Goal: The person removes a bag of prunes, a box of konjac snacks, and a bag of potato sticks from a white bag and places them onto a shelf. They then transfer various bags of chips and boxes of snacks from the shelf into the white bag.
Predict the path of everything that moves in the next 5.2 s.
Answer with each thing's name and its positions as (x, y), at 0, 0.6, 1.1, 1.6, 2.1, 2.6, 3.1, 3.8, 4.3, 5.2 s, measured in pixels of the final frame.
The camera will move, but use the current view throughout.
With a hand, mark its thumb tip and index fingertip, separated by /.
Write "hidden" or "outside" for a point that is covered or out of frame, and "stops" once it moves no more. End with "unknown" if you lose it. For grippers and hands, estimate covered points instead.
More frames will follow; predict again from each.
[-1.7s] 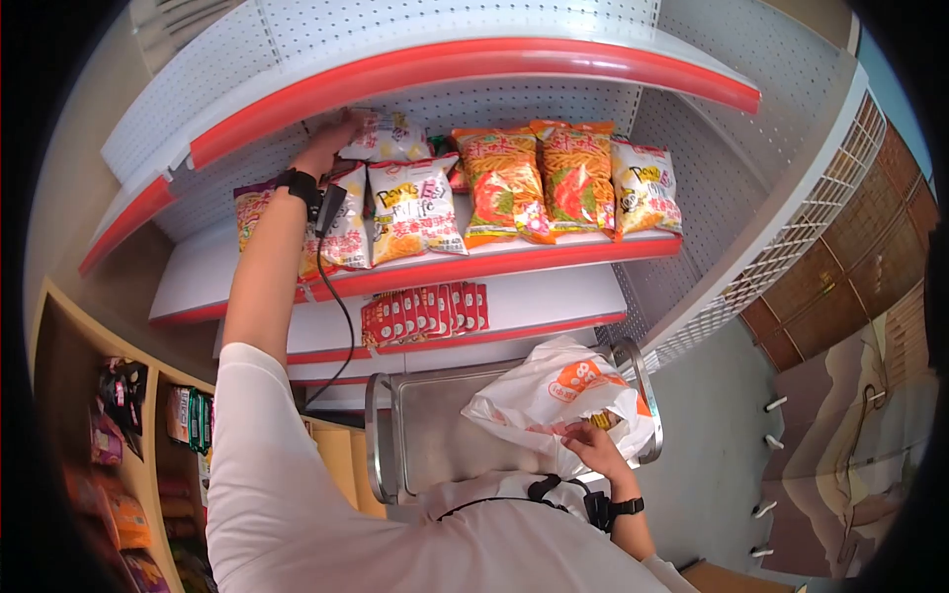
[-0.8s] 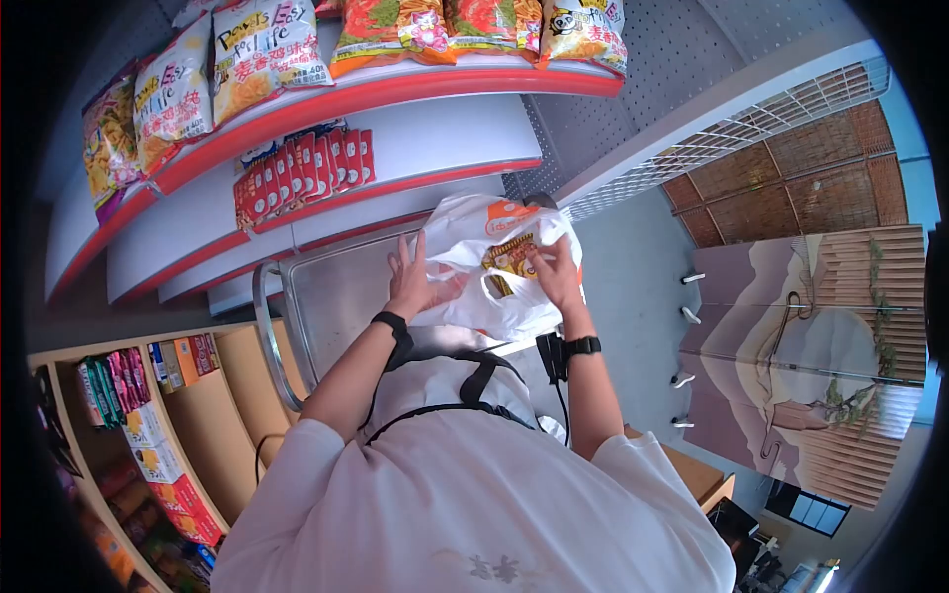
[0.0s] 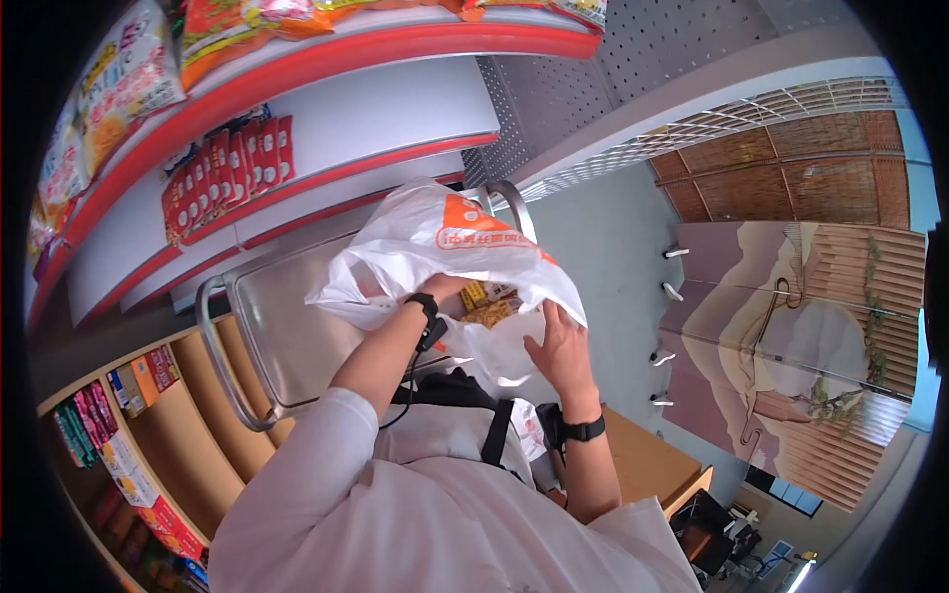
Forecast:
white plastic bag with orange print: (452, 267) (447, 271) (502, 263) (502, 263) (502, 263) (502, 263) (502, 263) (502, 263) (461, 272) (438, 275)
yellow-brown snack packs: (488, 302) (496, 316) (301, 415) (200, 447) (193, 380) (237, 368) (278, 202) (289, 94) (307, 102) (307, 102)
left hand: (477, 275)/(472, 261) (490, 321)/(487, 295) (318, 421)/(267, 361) (259, 448)/(203, 384) (227, 426)/(202, 379) (236, 396)/(211, 335) (224, 335)/(220, 300) (242, 435)/(245, 425) (307, 358)/(302, 339) (332, 266)/(346, 270)
right hand: (532, 338)/(547, 298) (541, 330)/(556, 300) (418, 414)/(380, 277) (267, 435)/(207, 341) (250, 415)/(250, 329) (267, 375)/(275, 319) (297, 188)/(304, 177) (288, 71)/(291, 70) (423, 306)/(421, 296) (502, 283)/(503, 261)

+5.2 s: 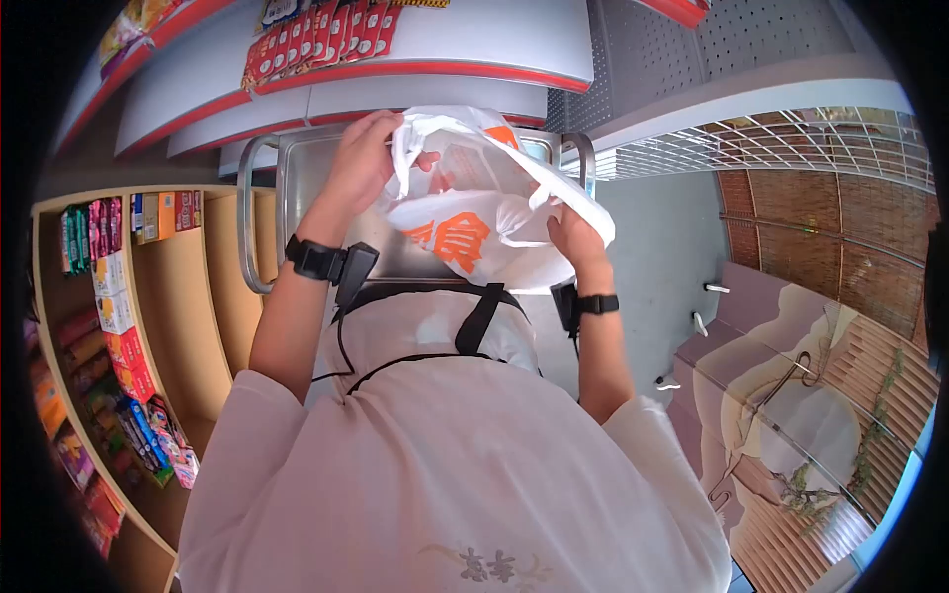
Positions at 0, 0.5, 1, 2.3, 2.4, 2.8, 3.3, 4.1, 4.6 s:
white plastic bag with orange print: (489, 200) (440, 193) (446, 189) (403, 186) (416, 191) (416, 191) (379, 196) (399, 210) (430, 221)
purple and yellow snack bag: hidden (513, 223) (486, 192) (361, 258) (326, 230) (158, 157) hidden hidden hidden
left hand: (400, 116)/(411, 125) (296, 119)/(316, 114) (357, 186)/(368, 189) (266, 188)/(265, 184) (227, 196)/(225, 179) (142, 226)/(128, 154) unknown
right hand: (552, 216)/(559, 195) (533, 242)/(533, 239) (502, 179)/(501, 158) (426, 279)/(423, 253) (380, 266)/(373, 239) (213, 205)/(214, 182) (313, 248)/(320, 238) (449, 229)/(488, 183) (503, 272)/(511, 232)

